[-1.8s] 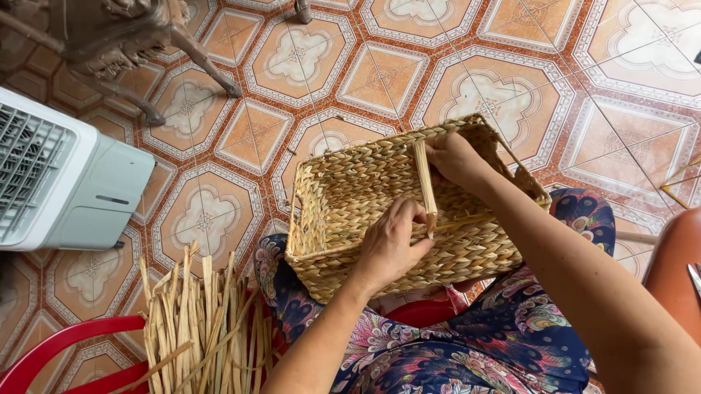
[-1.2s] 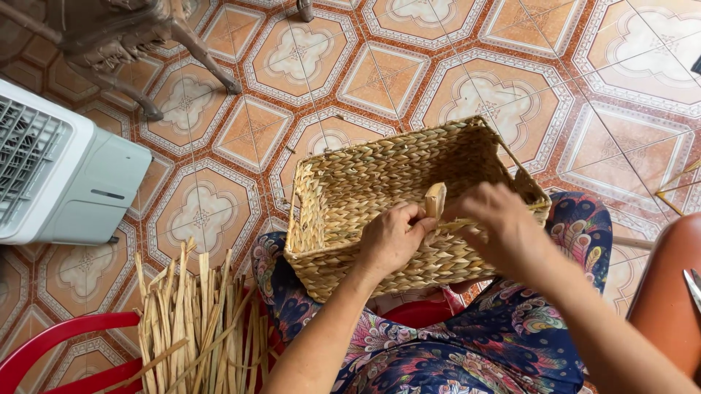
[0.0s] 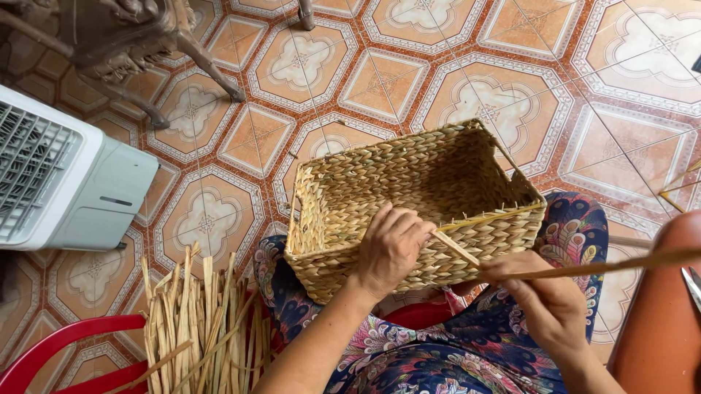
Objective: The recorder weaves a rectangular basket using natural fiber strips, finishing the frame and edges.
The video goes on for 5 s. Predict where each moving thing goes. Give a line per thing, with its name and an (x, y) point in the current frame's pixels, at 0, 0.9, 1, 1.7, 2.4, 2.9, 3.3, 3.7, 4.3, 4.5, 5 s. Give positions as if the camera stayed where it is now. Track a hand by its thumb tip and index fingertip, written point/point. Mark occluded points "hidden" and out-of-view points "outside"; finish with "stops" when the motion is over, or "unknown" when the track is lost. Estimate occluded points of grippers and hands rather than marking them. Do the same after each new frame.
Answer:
long flat fiber strip: (537, 273) (454, 153) (454, 153) (426, 195) (458, 261) (491, 298) (525, 296) (459, 128) (442, 156) (436, 163) (428, 172)
left hand: (430, 231)/(431, 225) (445, 230)/(433, 226) (445, 231)/(431, 226) (435, 232)/(426, 223) (428, 218)/(417, 225) (429, 217)/(419, 232) (435, 241)/(435, 224) (438, 230)/(432, 231) (442, 236)/(431, 223) (438, 236)/(421, 211) (440, 236)/(422, 214)
right hand: (508, 281)/(495, 271) (467, 118)/(461, 117) (462, 119)/(455, 123) (426, 172)/(422, 171) (498, 317)/(494, 317) (474, 273)/(460, 259) (503, 289)/(491, 281) (452, 154)/(462, 126) (445, 136)/(439, 132) (441, 137)/(436, 133) (426, 136)/(423, 138)

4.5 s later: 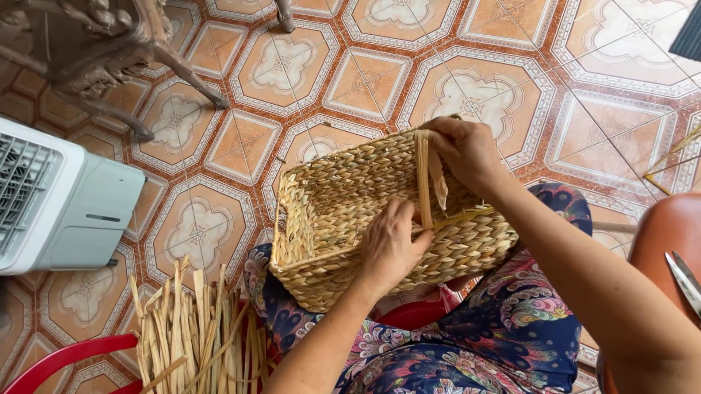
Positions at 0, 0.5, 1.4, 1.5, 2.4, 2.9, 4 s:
rectangular woven basket: (392, 217) (396, 213) (396, 211) (395, 211) (393, 211) (388, 220) (372, 237)
long flat fiber strip: (424, 162) (416, 171) (422, 197) (426, 199) (538, 251) (489, 295) (438, 347)
left hand: (430, 236)/(412, 211) (432, 236)/(412, 215) (426, 222)/(417, 229) (428, 221)/(417, 227) (426, 236)/(427, 221) (413, 224)/(419, 216) (394, 267)/(401, 259)
right hand: (427, 136)/(422, 132) (413, 135)/(409, 138) (445, 219)/(438, 209) (435, 256)/(430, 241) (496, 253)/(482, 246) (497, 236)/(502, 206) (428, 311)/(411, 302)

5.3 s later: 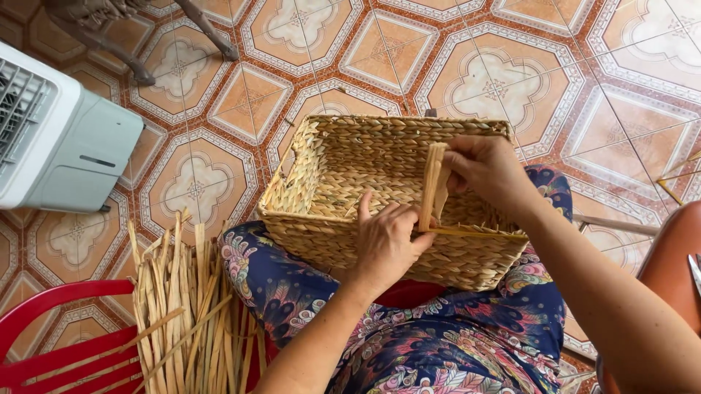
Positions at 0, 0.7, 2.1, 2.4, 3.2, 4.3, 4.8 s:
long flat fiber strip: (435, 175) (423, 200) (516, 309) (488, 321) (531, 244) (462, 324) (464, 310)
left hand: (434, 235)/(421, 225) (426, 233)/(418, 220) (424, 233)/(426, 227) (422, 231)/(435, 225) (510, 270)/(506, 237) (444, 246)/(438, 207) (422, 213)/(433, 223)
right hand: (444, 151)/(442, 160) (426, 199)/(422, 205) (481, 285)/(469, 270) (465, 310)/(457, 288) (514, 263)/(514, 247) (481, 217)/(470, 220) (437, 263)/(445, 261)

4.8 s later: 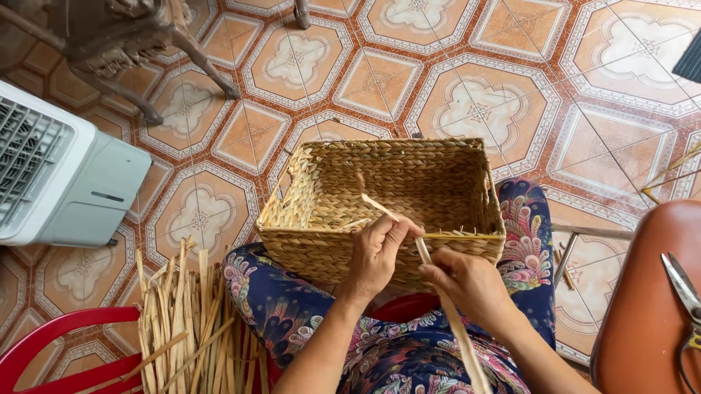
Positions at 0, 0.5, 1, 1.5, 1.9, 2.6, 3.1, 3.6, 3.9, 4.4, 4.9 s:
long flat fiber strip: (451, 312) (468, 293) (437, 191) (434, 168) (429, 190) (426, 202) (449, 264) (518, 263) (475, 318) (452, 201) (441, 185)
thin fiber sliver: (381, 208) (363, 202) (346, 196) stops
left hand: (406, 220)/(417, 230) (297, 208)/(254, 188) (427, 238)/(416, 230) (417, 221)/(415, 229) (431, 240)/(421, 233) (418, 228)/(416, 230) (418, 223)/(410, 232) (418, 225)/(411, 223) (426, 229)/(419, 228) (425, 244)/(425, 234) (435, 241)/(422, 233)
right hand: (425, 269)/(433, 268) (450, 273)/(442, 253) (426, 224)/(423, 209) (451, 150)/(443, 138) (441, 168)/(438, 168) (454, 229)/(444, 218) (477, 328)/(476, 321) (483, 259)/(472, 247) (459, 310)/(448, 290) (442, 218)/(439, 203) (450, 166)/(444, 151)

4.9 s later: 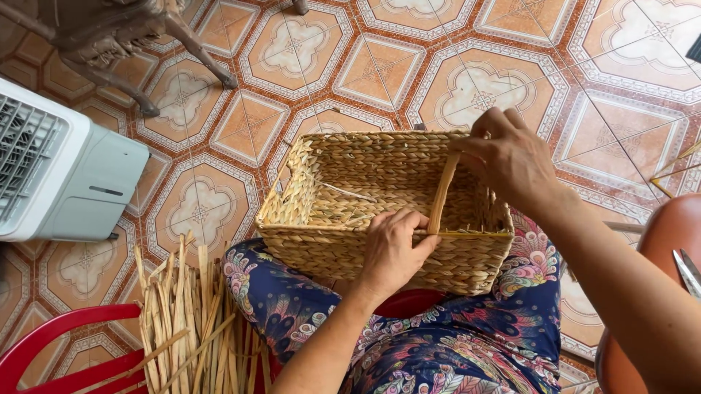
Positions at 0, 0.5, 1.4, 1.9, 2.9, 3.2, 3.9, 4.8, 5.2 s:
long flat fiber strip: (446, 181) (439, 197) (469, 259) (454, 293) (463, 205) (457, 207) (453, 214) (474, 260) (487, 237)
left hand: (440, 237)/(427, 229) (437, 240)/(420, 219) (434, 221)/(424, 212) (425, 231)/(444, 227) (460, 239)/(449, 233) (456, 241)/(440, 218) (455, 243)/(441, 216) (442, 220)/(436, 226) (445, 222)/(436, 228)
right hand: (456, 160)/(450, 144) (447, 175)/(442, 172) (488, 289)/(480, 281) (467, 338)/(462, 333) (470, 188)/(464, 185) (468, 193)/(461, 185) (464, 207)/(455, 194) (501, 295)/(498, 288) (501, 253)/(486, 247)

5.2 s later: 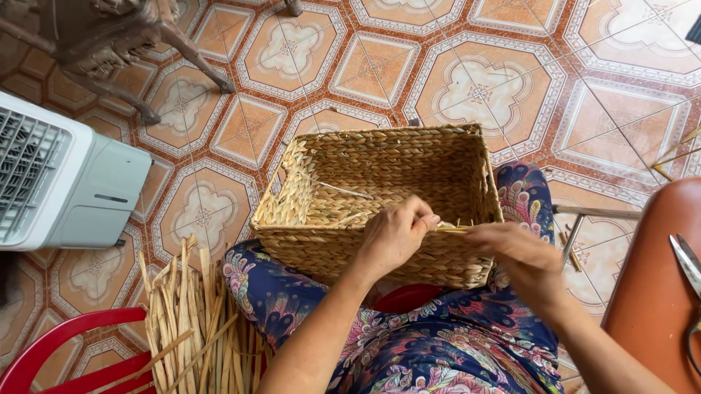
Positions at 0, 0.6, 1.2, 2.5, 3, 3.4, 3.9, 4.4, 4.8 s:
long flat fiber strip: (473, 232) (467, 285) (450, 193) (450, 215) (480, 253) (446, 201) (452, 197) (454, 209) (452, 210)
left hand: (433, 219)/(425, 225) (420, 229)/(440, 223) (445, 235)/(434, 227) (447, 222)/(437, 225) (446, 239)/(447, 227) (458, 232)/(439, 231) (460, 227)/(458, 222) (463, 242)/(447, 234) (459, 240)/(442, 215)
right hand: (488, 248)/(472, 242) (448, 277)/(436, 258) (460, 173)/(456, 163) (460, 248)/(452, 235) (529, 295)/(529, 289) (449, 171)/(457, 146) (460, 180)/(454, 169) (463, 200)/(461, 196) (462, 202)/(460, 194)

